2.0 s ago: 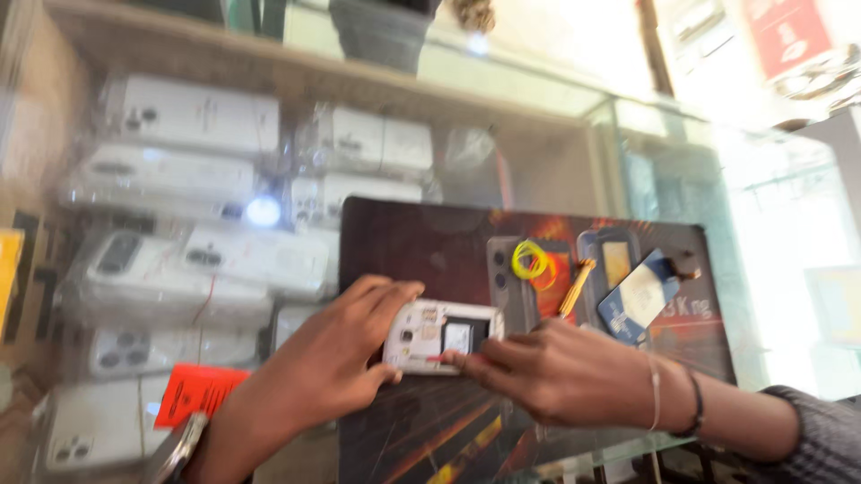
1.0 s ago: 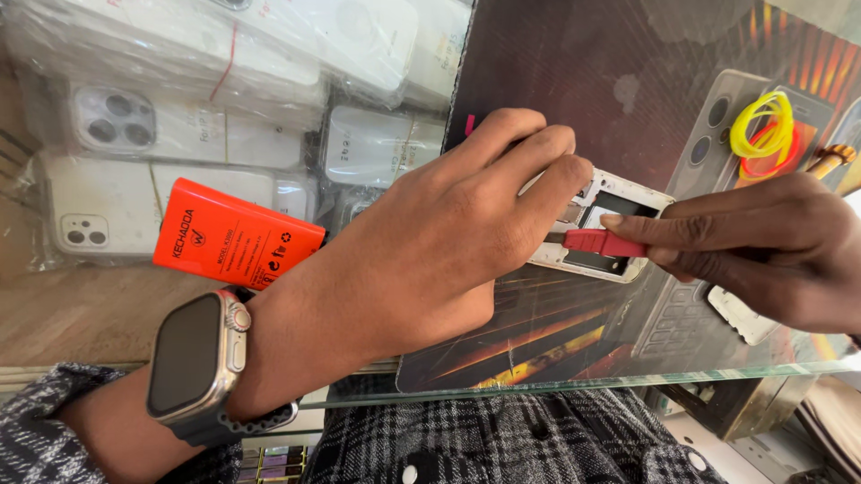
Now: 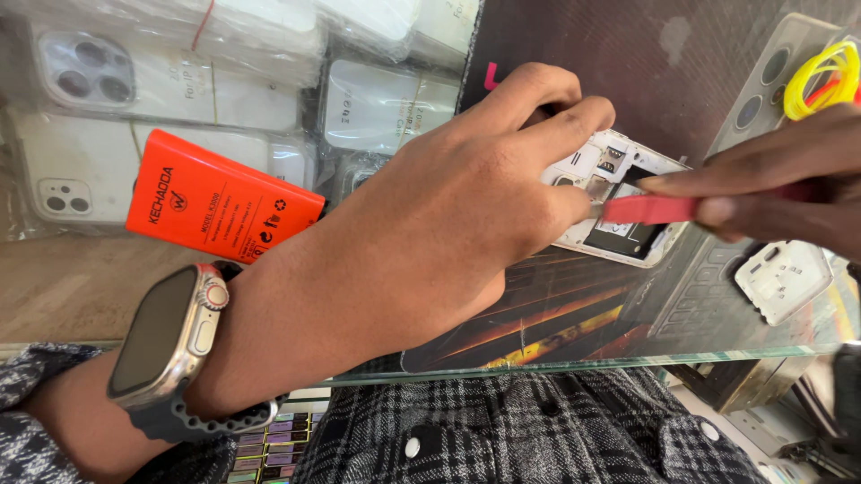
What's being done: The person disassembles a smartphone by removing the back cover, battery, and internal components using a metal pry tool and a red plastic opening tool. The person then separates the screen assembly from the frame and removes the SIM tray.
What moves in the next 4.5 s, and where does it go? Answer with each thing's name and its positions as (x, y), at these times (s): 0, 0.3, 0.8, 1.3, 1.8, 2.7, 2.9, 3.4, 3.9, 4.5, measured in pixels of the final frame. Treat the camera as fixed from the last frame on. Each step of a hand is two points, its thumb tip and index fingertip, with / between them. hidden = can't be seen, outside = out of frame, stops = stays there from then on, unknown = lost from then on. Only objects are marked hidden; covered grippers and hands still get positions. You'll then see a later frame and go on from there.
silver-white smartphone body: (613, 196) (648, 185) (732, 125) (708, 167) (719, 179) (785, 316) (817, 319) (786, 371) outside outside
cracked phone screen assembly: hidden hidden hidden hidden hidden hidden (814, 331) (795, 377) hidden hidden
red-handled pry blade: (679, 208) (790, 111) (815, 90) stops
left hand: (504, 221)/(551, 223) (510, 223)/(556, 214) (562, 175)/(705, 64) (602, 190)/(706, 83) (612, 208)/(707, 117) unknown
right hand: (701, 202)/(648, 182) (804, 140)/(816, 98) (658, 243)/(672, 219) (612, 250)/(630, 237) (615, 274)/(633, 254) (744, 383)/(805, 247) outside/(786, 222) (764, 287)/(655, 275) outside outside

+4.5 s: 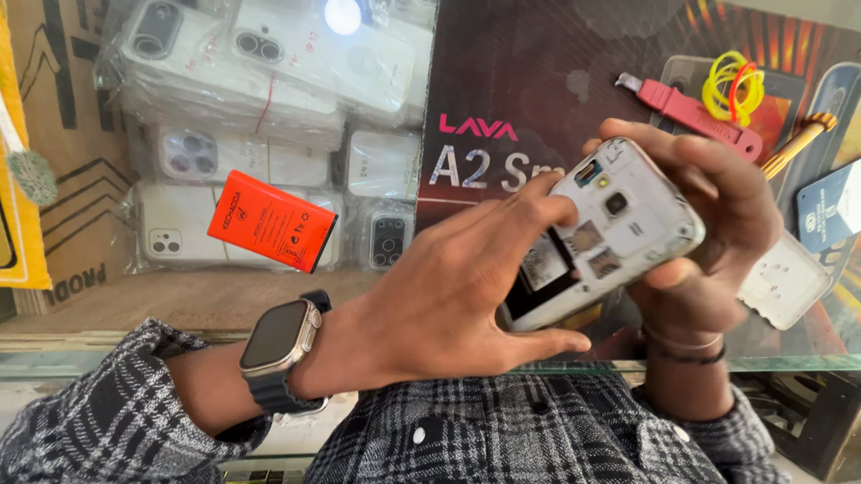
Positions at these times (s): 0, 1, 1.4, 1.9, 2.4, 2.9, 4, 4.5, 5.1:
silver-white smartphone body: (599, 235) (600, 276) (588, 267) (604, 273) (605, 275) (608, 274) (632, 251) (633, 294) (650, 367)
cracked phone screen assembly: hidden (598, 282) (588, 271) (603, 277) (604, 279) (608, 279) (627, 271) (644, 310) (671, 376)
left hand: (577, 352)/(561, 210) (584, 239)/(611, 237) (577, 207)/(573, 227) (587, 212)/(552, 264) (606, 210)/(561, 256) (620, 220)/(599, 235) (697, 319)/(670, 156) (700, 208)/(660, 208) (774, 323)/(669, 263)
right hand: (647, 279)/(677, 145) (692, 268)/(696, 210) (687, 251)/(654, 227) (700, 257)/(663, 228) (720, 262)/(673, 223) (704, 257)/(677, 214) (693, 253)/(678, 221) (704, 237)/(704, 221) (775, 347)/(733, 284)

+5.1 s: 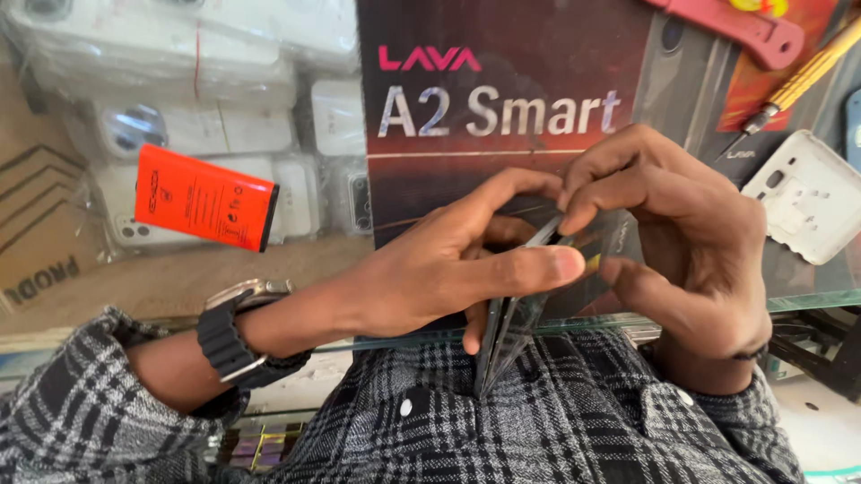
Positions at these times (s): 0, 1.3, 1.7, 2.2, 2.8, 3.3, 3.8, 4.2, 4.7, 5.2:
silver-white smartphone body: (503, 302) (572, 318) (586, 318) (558, 322) (576, 276) (577, 276) (571, 264) (605, 220) (569, 191) (507, 189)
cracked phone screen assembly: (522, 309) (608, 348) (612, 346) (651, 361) (697, 378) (711, 392) (718, 392) (728, 345) (703, 311) (699, 292)
left hand: (561, 255)/(553, 197) (546, 412)/(553, 216) (552, 413)/(562, 217) (555, 413)/(560, 187) (568, 364)/(556, 171) (588, 368)/(570, 192) (575, 350)/(547, 190) (565, 289)/(536, 158) (559, 269)/(533, 177) (610, 206)/(584, 152)
right hand: (624, 273)/(583, 215) (618, 386)/(650, 252) (634, 403)/(634, 279) (635, 407)/(675, 282) (668, 401)/(712, 282) (662, 404)/(704, 287) (686, 387)/(726, 273) (810, 375)/(827, 269) (800, 337)/(804, 252) (799, 310)/(796, 236)

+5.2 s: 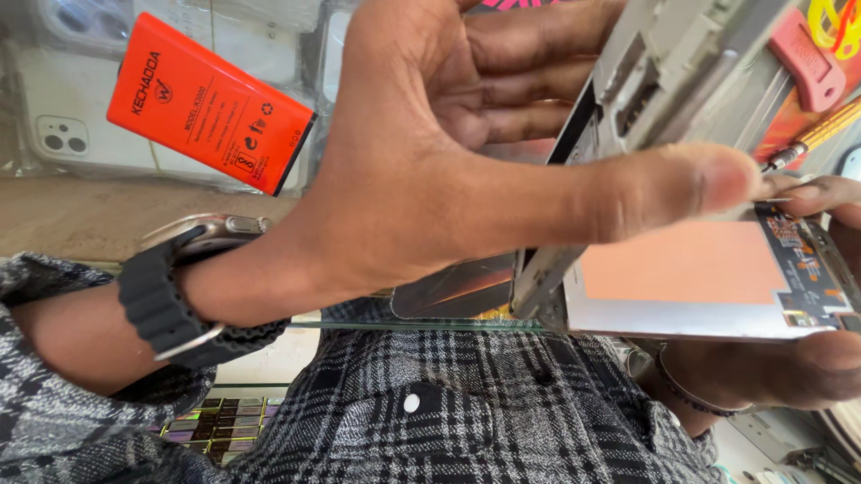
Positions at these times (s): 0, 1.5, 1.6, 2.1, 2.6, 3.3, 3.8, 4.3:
silver-white smartphone body: (626, 121) (451, 41) (468, 42) (535, 24) (585, 1) (688, 131) (814, 269) (714, 242)
cracked phone screen assembly: (700, 272) (644, 61) stops
red-handled pry blade: (805, 56) (805, 56) (805, 56) (768, 6) (767, 40) outside (828, 345) (821, 376)
left hand: (779, 132)/(702, 99) outside outside outside outside unknown
right hand: (777, 294)/(772, 236) (855, 85)/(849, 68) (833, 98)/(859, 74) (755, 127)/(779, 72) (758, 106)/(786, 55) outside (763, 375)/(738, 337) (746, 354)/(744, 346)

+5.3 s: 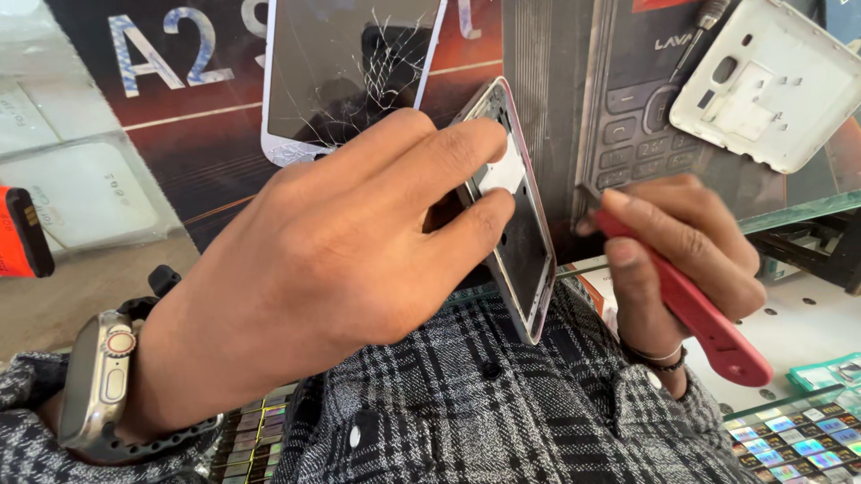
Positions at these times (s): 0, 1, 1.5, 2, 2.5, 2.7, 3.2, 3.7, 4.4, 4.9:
silver-white smartphone body: (509, 208) (519, 176) (516, 171) (521, 158) (520, 157) (525, 168) (540, 176) (525, 163) (530, 174) (545, 183)
red-handled pry blade: (679, 289) (669, 315) (695, 254) (716, 201) (656, 212) (659, 203) (649, 200) (664, 207) (649, 217) (694, 159)
left hand: (438, 224)/(487, 180) (433, 226)/(447, 180) (424, 247)/(394, 247) (430, 228)/(380, 253) (436, 212)/(385, 243) (446, 212)/(389, 248) (441, 219)/(389, 259) (443, 211)/(387, 258) (443, 224)/(390, 269) (434, 242)/(466, 204)
right hand: (618, 241)/(626, 195) (595, 237)/(617, 228) (611, 171)/(642, 165) (609, 118)/(637, 116) (553, 191)/(585, 154) (572, 176)/(587, 133) (547, 180)/(543, 131) (574, 151)/(573, 117) (565, 186)/(561, 140) (541, 153)/(563, 86)

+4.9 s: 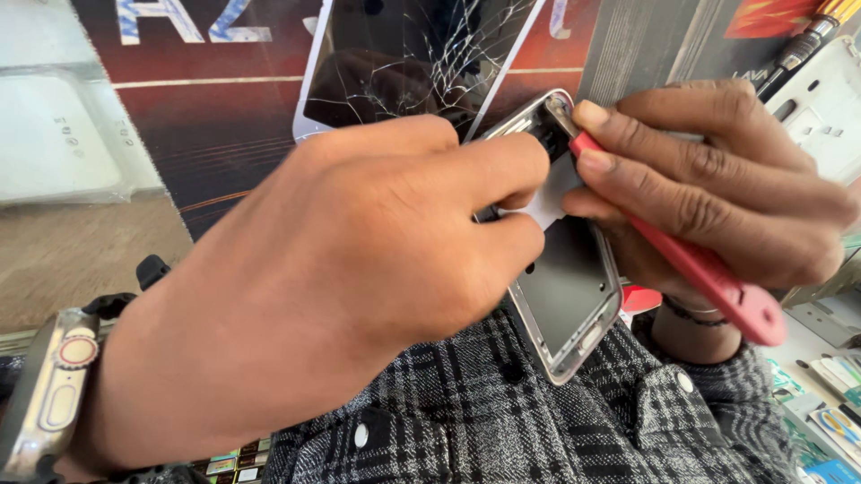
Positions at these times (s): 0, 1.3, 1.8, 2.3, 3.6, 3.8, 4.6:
silver-white smartphone body: (552, 235) (627, 330) (624, 298) (673, 314) (685, 284) (741, 272) (726, 302)
red-handled pry blade: (670, 231) (704, 361) (701, 384) (709, 353) (716, 311) (734, 322) (742, 288)
left hand: (449, 270)/(483, 245) (607, 235)/(649, 116) (653, 427)/(697, 248) unknown
right hand: (543, 193)/(575, 149) (620, 296)/(662, 254) (587, 326)/(648, 260) (671, 313)/(705, 271) (689, 275)/(710, 234) (691, 271)/(717, 228) (699, 241)/(746, 193)

